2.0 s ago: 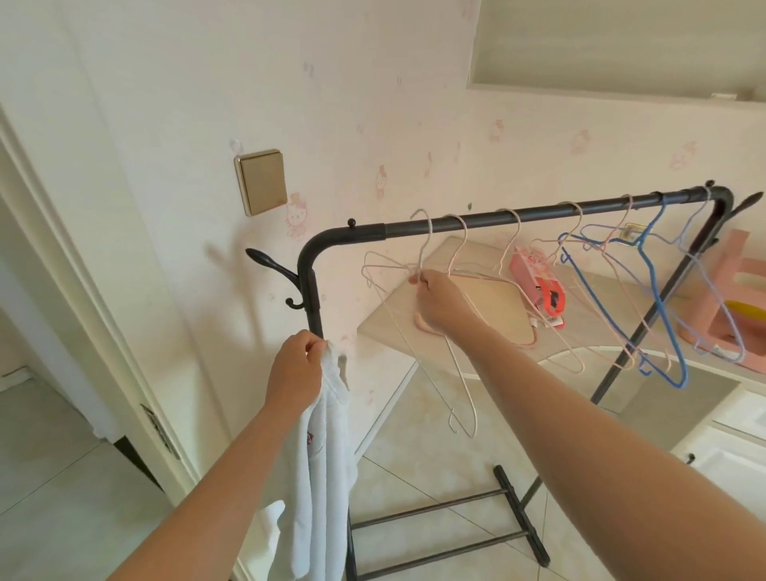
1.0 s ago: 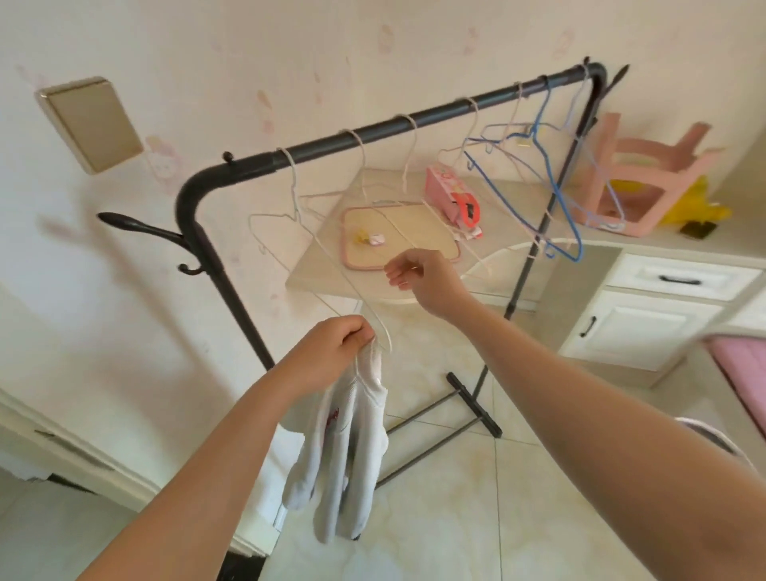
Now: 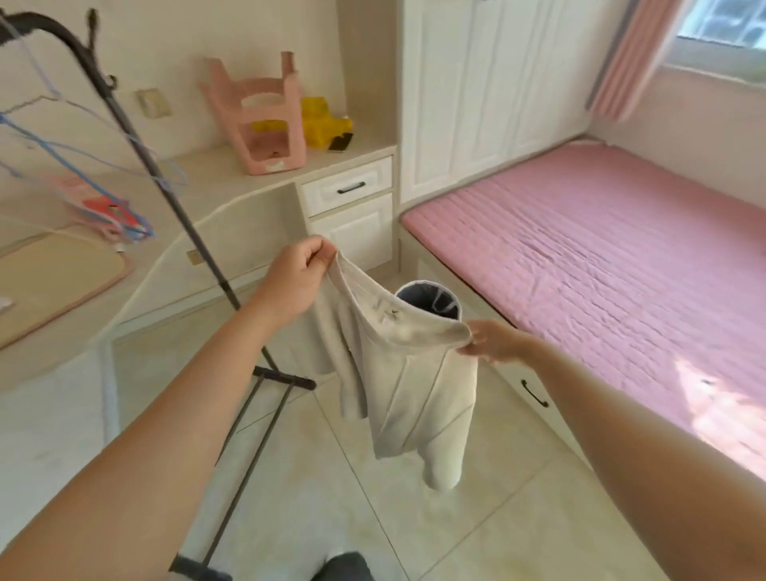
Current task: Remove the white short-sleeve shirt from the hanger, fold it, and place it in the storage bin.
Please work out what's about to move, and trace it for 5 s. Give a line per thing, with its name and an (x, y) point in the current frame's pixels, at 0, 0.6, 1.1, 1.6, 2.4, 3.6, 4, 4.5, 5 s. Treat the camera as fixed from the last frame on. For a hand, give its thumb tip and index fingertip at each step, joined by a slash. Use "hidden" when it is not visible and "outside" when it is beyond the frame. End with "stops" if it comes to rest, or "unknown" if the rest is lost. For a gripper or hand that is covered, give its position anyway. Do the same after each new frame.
white short-sleeve shirt: (405, 377) (488, 298) (590, 290) (680, 256) (665, 269) (640, 315) stops
left hand: (333, 244)/(341, 264) (462, 270)/(463, 247) (537, 226)/(523, 216) (616, 180)/(626, 187) (644, 215)/(646, 217) (627, 294)/(633, 286) (576, 343)/(597, 325) (554, 333)/(571, 332) (541, 314)/(551, 315)
right hand: (458, 351)/(456, 342) (591, 294)/(611, 295) (733, 296)/(732, 301) outside outside (675, 323)/(682, 324) (620, 372)/(638, 355) (644, 396)/(641, 376) (669, 406)/(688, 405)

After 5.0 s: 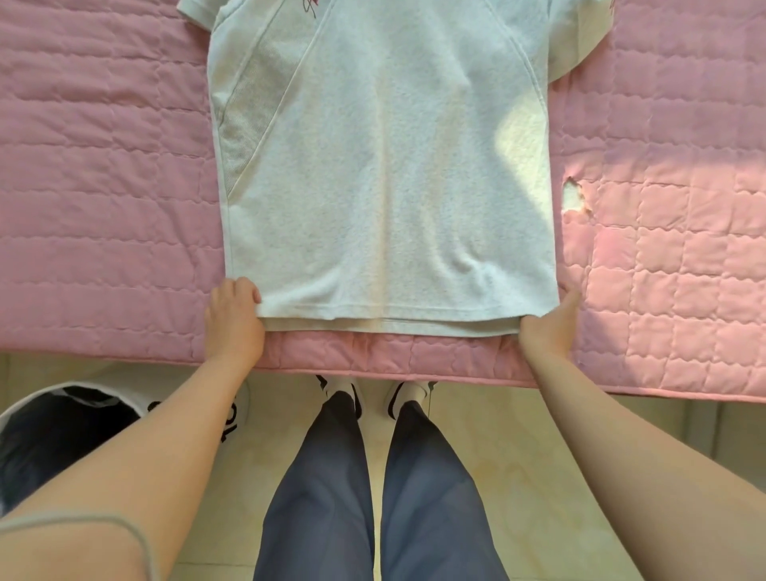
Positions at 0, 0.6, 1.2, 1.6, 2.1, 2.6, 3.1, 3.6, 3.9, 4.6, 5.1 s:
white short-sleeve shirt: (385, 126) (379, 135) (386, 148) (395, 144) (380, 151) (354, 137) (355, 143) (333, 115) (399, 145) (412, 142) (411, 139)
left hand: (235, 322)/(254, 302) (173, 354)/(194, 333) (265, 305)/(277, 295) (222, 169)/(225, 159) (245, 61)/(233, 44) (127, 5)/(124, 8) (172, 63)/(173, 59) outside (318, 164)/(300, 145) (288, 10)/outside outside
right hand: (539, 320)/(559, 281) (618, 342)/(597, 327) (524, 297)/(500, 282) (376, 189)/(364, 181) (288, 75)/(276, 39) (253, 63)/(261, 9) (235, 73)/(253, 7) outside/(227, 11) (353, 54)/(359, 63) (356, 9)/(374, 40) (372, 30)/(375, 50)

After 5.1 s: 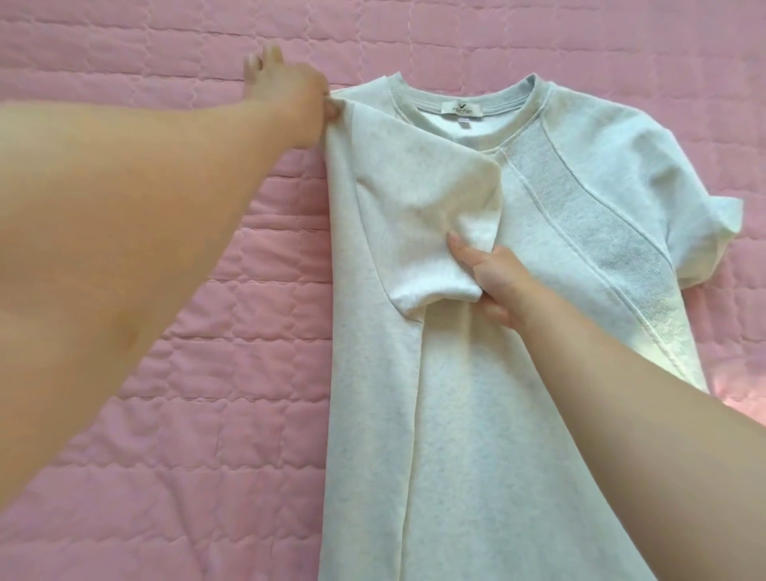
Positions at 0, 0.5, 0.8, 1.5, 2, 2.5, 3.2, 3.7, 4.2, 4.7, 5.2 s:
white short-sleeve shirt: (497, 353) (502, 374) (513, 380) (550, 426) (536, 398) (538, 374) (531, 363) (518, 364) (521, 355) (530, 344) (536, 348)
left hand: (325, 97)/(306, 103) (377, 327)/(388, 276) (394, 489)/(386, 450) outside outside/(446, 497) outside/(486, 463) (457, 397)/(433, 347) (539, 411)/(554, 344) (612, 322)/(570, 249) (616, 323)/(569, 246) (607, 321)/(568, 244)
right hand: (444, 235)/(440, 246) (426, 275)/(443, 264) (444, 283)/(451, 292) (447, 495)/(446, 479) (463, 364)/(459, 373) (482, 246)/(487, 235) (613, 310)/(612, 274) (682, 260)/(680, 266) outside outside/(755, 139) (731, 223)/(765, 230)

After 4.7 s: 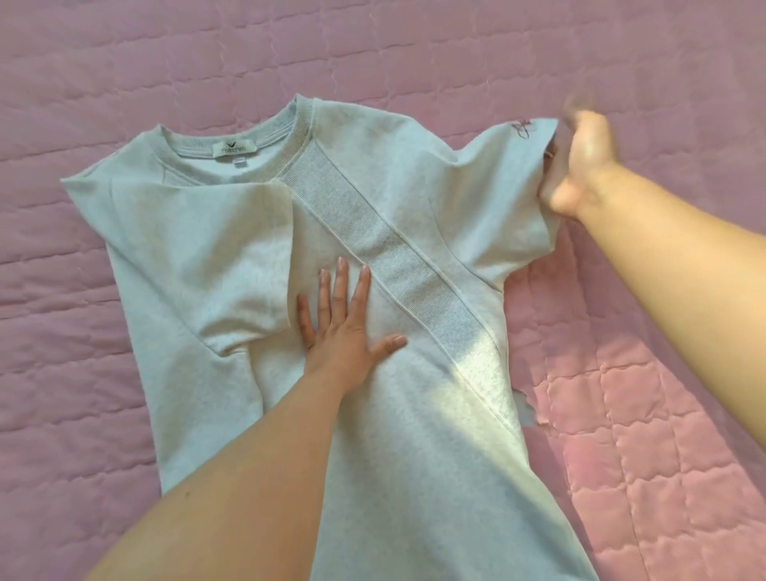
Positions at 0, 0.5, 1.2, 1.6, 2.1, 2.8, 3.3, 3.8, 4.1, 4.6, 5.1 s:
white short-sleeve shirt: (329, 371) (337, 373) (330, 407) (317, 386) (323, 384) (319, 390) (303, 408) (295, 424) (300, 407) (301, 412) (297, 438)
left hand: (411, 334)/(363, 265) (408, 331)/(361, 263) (341, 258)/(342, 241) (324, 230)/(299, 226) (351, 166)/(337, 165) (306, 259)/(287, 230) (259, 230)/(265, 233) (270, 269)/(282, 277) (260, 318)/(232, 308) (392, 511)/(381, 501) outside
right hand: (557, 93)/(522, 123) (502, 217)/(545, 214) (378, 255)/(387, 173) (373, 306)/(365, 278) (379, 332)/(405, 265) (385, 342)/(417, 266) (404, 407)/(408, 383) (398, 491)/(402, 482) (404, 550)/(405, 528) outside outside

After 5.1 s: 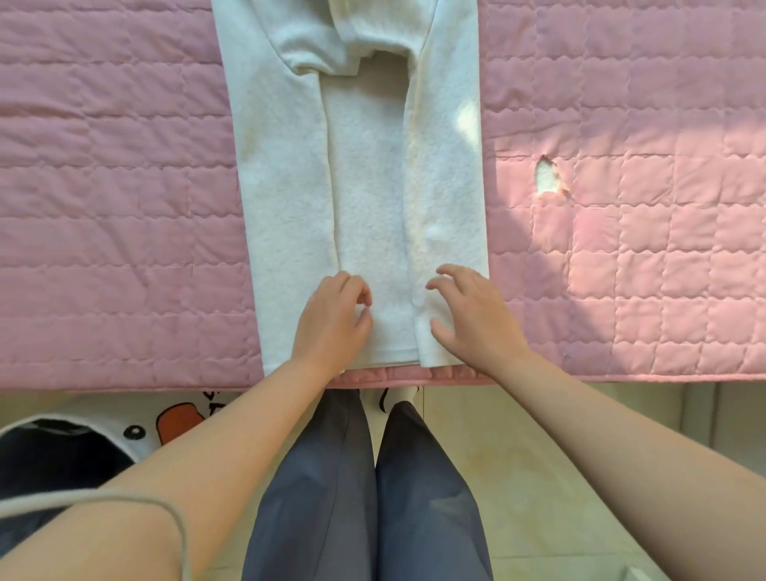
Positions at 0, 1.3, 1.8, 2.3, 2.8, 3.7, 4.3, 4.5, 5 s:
white short-sleeve shirt: (365, 138) (336, 44) (340, 47) (341, 53) (340, 78) (347, 54) (348, 84) (341, 70) (346, 88)
left hand: (366, 311)/(367, 301) (240, 79)/(270, 57) (344, 200)/(333, 136) (290, 204)/(315, 146) (257, 219)/(301, 191) outside (217, 84)/(200, 86) (327, 98)/(321, 47) (280, 107)/(215, 73)
right hand: (439, 326)/(434, 293) (473, 78)/(459, 73) (373, 184)/(377, 133) (458, 193)/(394, 150) (456, 210)/(420, 186) outside (476, 59)/(493, 60) (378, 82)/(379, 34) (401, 76)/(474, 32)

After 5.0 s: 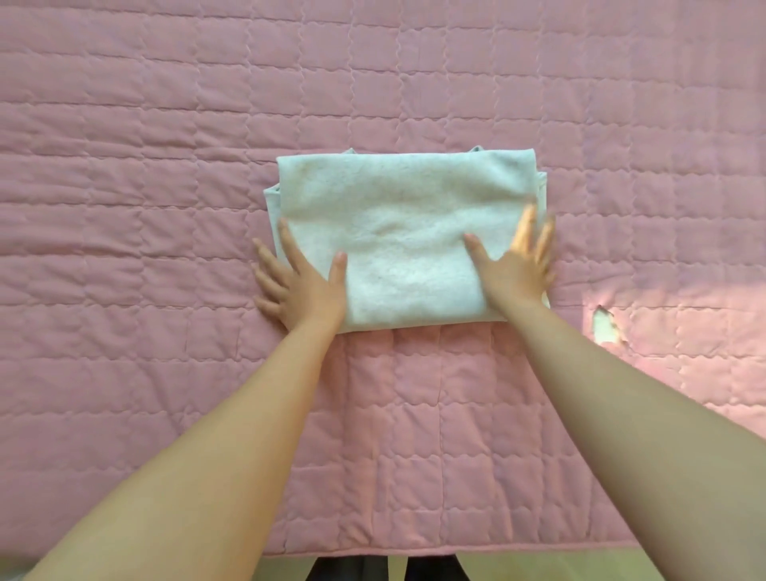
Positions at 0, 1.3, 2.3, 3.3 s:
white short-sleeve shirt: (409, 240) outside outside (135, 578)
left hand: (342, 253)/(281, 222) outside outside outside
right hand: (465, 232)/(535, 197) (229, 515)/(247, 461) outside (163, 524)/(87, 546)

